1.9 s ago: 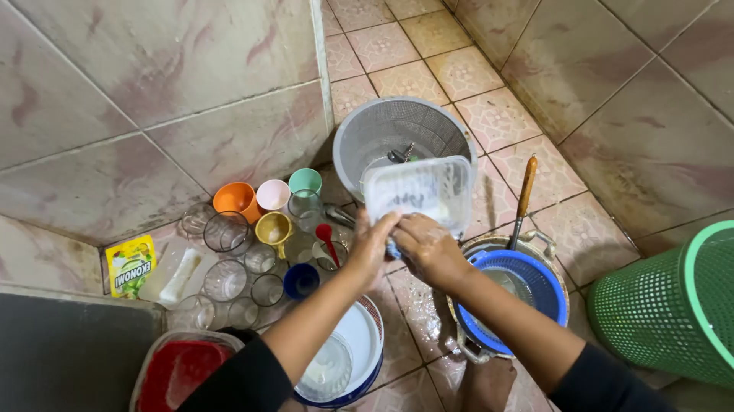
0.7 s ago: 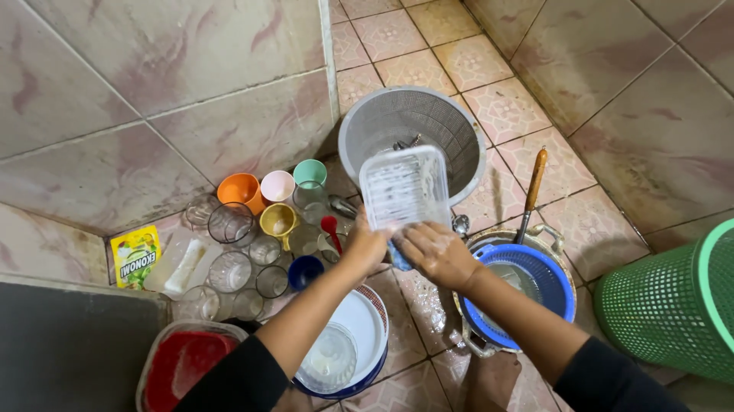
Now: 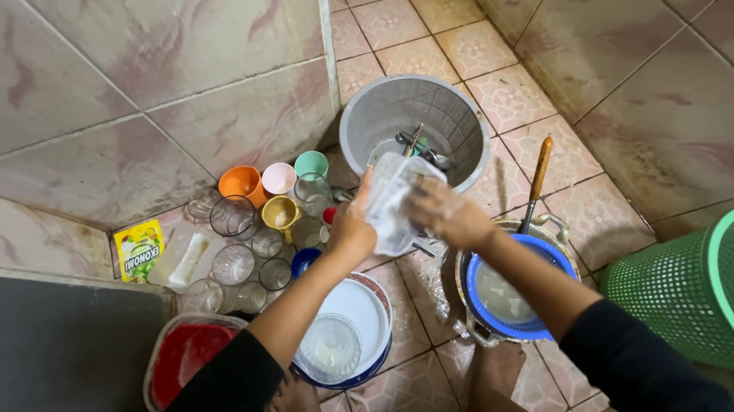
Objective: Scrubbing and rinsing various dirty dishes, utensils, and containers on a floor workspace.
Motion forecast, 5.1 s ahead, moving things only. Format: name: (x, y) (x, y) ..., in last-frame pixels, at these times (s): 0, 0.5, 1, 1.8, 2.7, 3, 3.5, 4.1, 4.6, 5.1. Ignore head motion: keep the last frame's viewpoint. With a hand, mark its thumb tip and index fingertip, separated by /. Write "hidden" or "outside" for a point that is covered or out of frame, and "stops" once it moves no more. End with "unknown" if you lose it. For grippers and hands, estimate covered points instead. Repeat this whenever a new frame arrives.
clear rectangular plastic container: (399, 203) (408, 193) (401, 160) (474, 171) (552, 177) (556, 109) (276, 232) (211, 347) (195, 339) (195, 339)
blue and yellow sponge: (411, 206) (462, 158) (464, 171) (447, 170) (570, 134) (539, 120) (424, 181) (306, 202) (275, 212) (196, 239)
left hand: (361, 224)/(368, 170) (403, 227)/(404, 208) (396, 212)/(381, 164) (453, 198)/(445, 209) (495, 175)/(496, 161) (505, 138)/(491, 108) (242, 230)/(237, 224) (195, 380)/(150, 359) (205, 243)/(177, 221) (184, 239)/(184, 233)
right hand: (426, 220)/(403, 207) (451, 181)/(461, 142) (466, 195)/(461, 170) (472, 179)/(452, 177) (611, 145)/(566, 124) (578, 129)/(538, 115) (438, 165)/(415, 166) (316, 175)/(294, 181) (282, 190)/(262, 195) (284, 188)/(277, 187)

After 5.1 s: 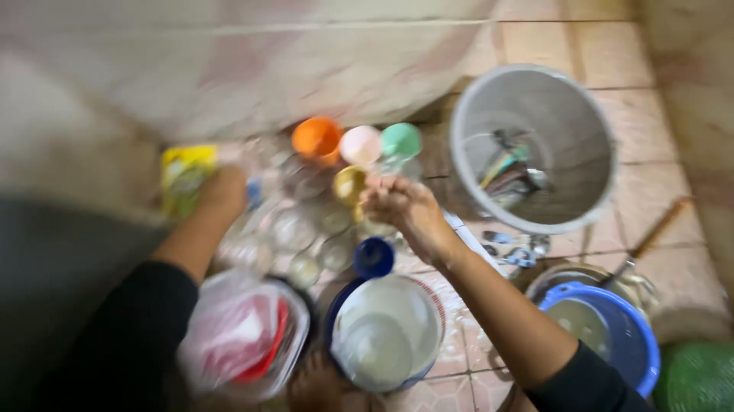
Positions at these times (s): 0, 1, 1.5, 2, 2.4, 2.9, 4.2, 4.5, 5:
blue and yellow sponge: (251, 191) (270, 178) (532, 277) (549, 276) (545, 267) (569, 279) (658, 226) (674, 196) (543, 192)
blue plastic colander: (596, 338) (585, 378) (593, 353) outside outside outside outside (690, 179) (612, 188)
left hand: (240, 187)/(240, 180) (283, 183)/(285, 160) (541, 281)/(539, 251) (559, 277)/(553, 251) (553, 269)/(545, 247) (579, 276)/(568, 260) (663, 226)/(663, 214) (670, 189)/(656, 145) (528, 227)/(529, 223)
right hand: (383, 193)/(371, 184) outside (619, 393)/(615, 397) outside outside outside outside (642, 254)/(636, 249) (565, 285)/(554, 231)

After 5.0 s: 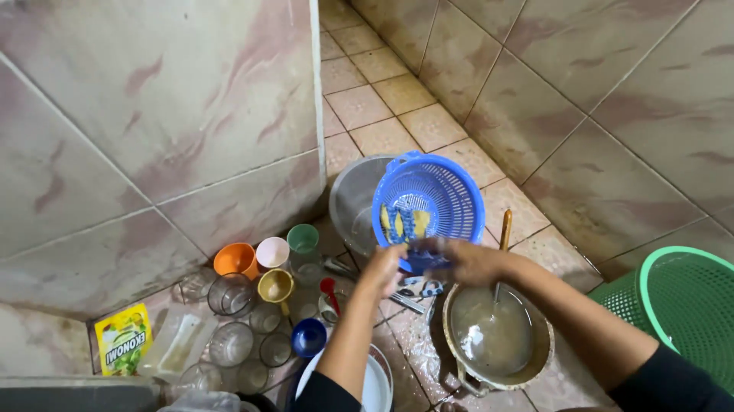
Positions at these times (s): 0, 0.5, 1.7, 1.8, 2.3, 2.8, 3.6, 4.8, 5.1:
blue and yellow sponge: (405, 225) (421, 174) (419, 220) (425, 215) (423, 235) (408, 228) (439, 212) (442, 187) (442, 181)
blue plastic colander: (428, 209) (438, 202) (449, 193) (448, 192) (446, 194) (429, 197) (422, 208) (449, 213) (437, 213)
left hand: (407, 255)/(409, 251) (413, 248)/(381, 196) (429, 238)/(390, 184) (429, 240)/(390, 184) (425, 226)/(394, 188) (409, 240)/(378, 190) (416, 251)/(395, 198) (443, 220)/(444, 222) (457, 218)/(441, 234)
right hand: (426, 284)/(407, 252) (415, 201)/(414, 181) (416, 234)/(418, 231) (434, 228)/(441, 224) (421, 230)/(411, 216) (412, 230)/(400, 217) (437, 193)/(421, 189) (463, 169)/(449, 172) (445, 180)/(437, 177)

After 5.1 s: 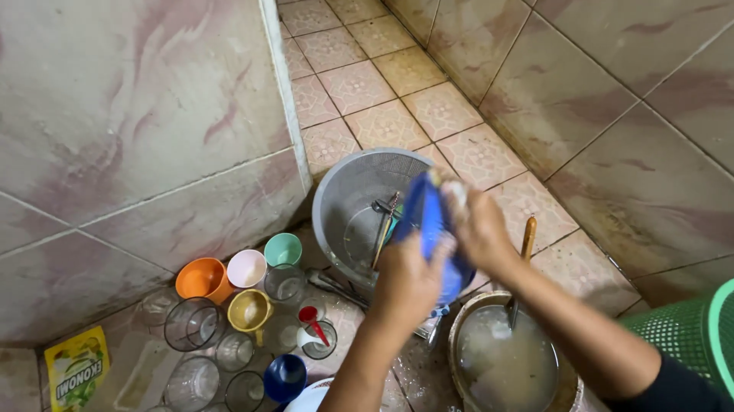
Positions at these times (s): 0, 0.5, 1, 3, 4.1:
blue and yellow sponge: (443, 189) (415, 222) hidden hidden (487, 343)
blue plastic colander: (431, 238) (419, 240) (404, 243) (434, 348) (403, 399)
left hand: (456, 247)/(435, 265) (412, 234)/(411, 245) (358, 223)/(371, 213) unknown
right hand: (446, 190)/(436, 183) (410, 232)/(406, 183) (462, 194)/(452, 183) (466, 325)/(465, 311) (462, 353)/(453, 337)

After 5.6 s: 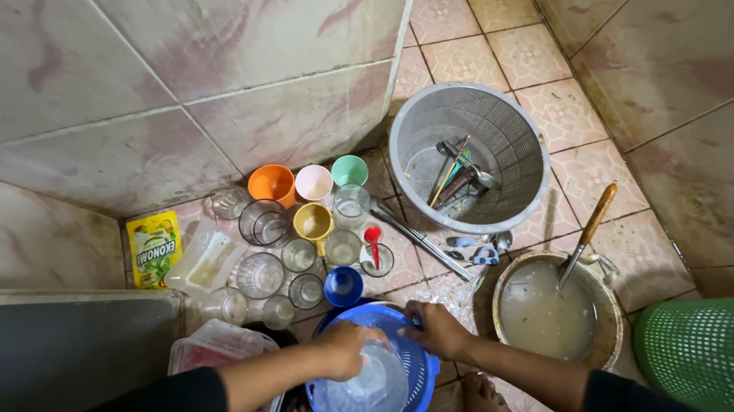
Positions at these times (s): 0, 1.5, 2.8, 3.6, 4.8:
blue and yellow sponge: hidden (230, 175) hidden (165, 259) (504, 84)
blue plastic colander: (374, 366) (377, 348) (377, 348) hidden hidden
small clear round plastic dish: (365, 380) (346, 371) hidden hidden hidden
bunch of metal spoons: (468, 165) hidden (454, 153) (476, 132) (550, 78)
left hand: (366, 364)/(388, 349) (230, 187)/(227, 162) (221, 279)/(220, 275) (181, 262)/(182, 250) (502, 86)/(498, 106)
right hand: (401, 333)/(406, 322) (236, 138)/(233, 128) (471, 175)/(468, 169) (488, 137)/(488, 140) (513, 112)/(503, 124)

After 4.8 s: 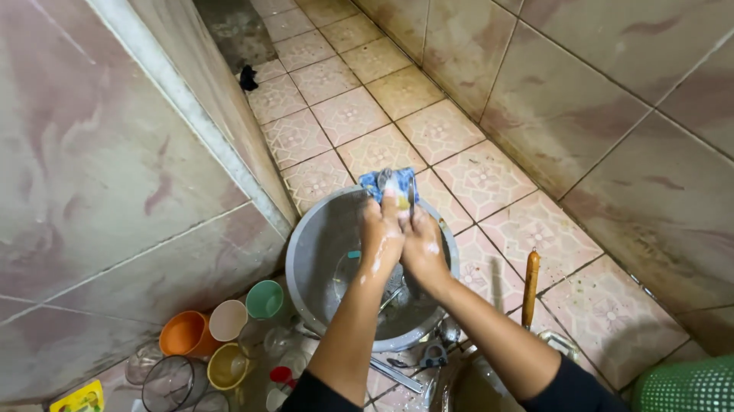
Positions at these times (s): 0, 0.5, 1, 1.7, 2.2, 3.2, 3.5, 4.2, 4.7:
blue and yellow sponge: (389, 187) (378, 237) (369, 247) (361, 260) (371, 256) (368, 215) (374, 207) (359, 223) (365, 203)
bunch of metal spoons: (399, 192) (418, 207) (368, 253) (375, 261) (400, 248) (397, 245) (395, 242) (402, 242) hidden
left hand: (386, 190)/(392, 206) (362, 231)/(375, 228) (370, 243)/(383, 241) (302, 264)/(356, 230) (359, 253)/(359, 227) (379, 222)/(387, 220) (372, 225)/(367, 226) (388, 219)/(390, 224) (371, 219)/(367, 213)
right hand: (397, 216)/(392, 228) (415, 213)/(390, 197) (404, 298)/(377, 281) (403, 277)/(409, 297) (406, 282)/(414, 281) (406, 264)/(411, 268) (405, 270)/(412, 275) (406, 265)/(410, 269) (403, 262)/(398, 271)

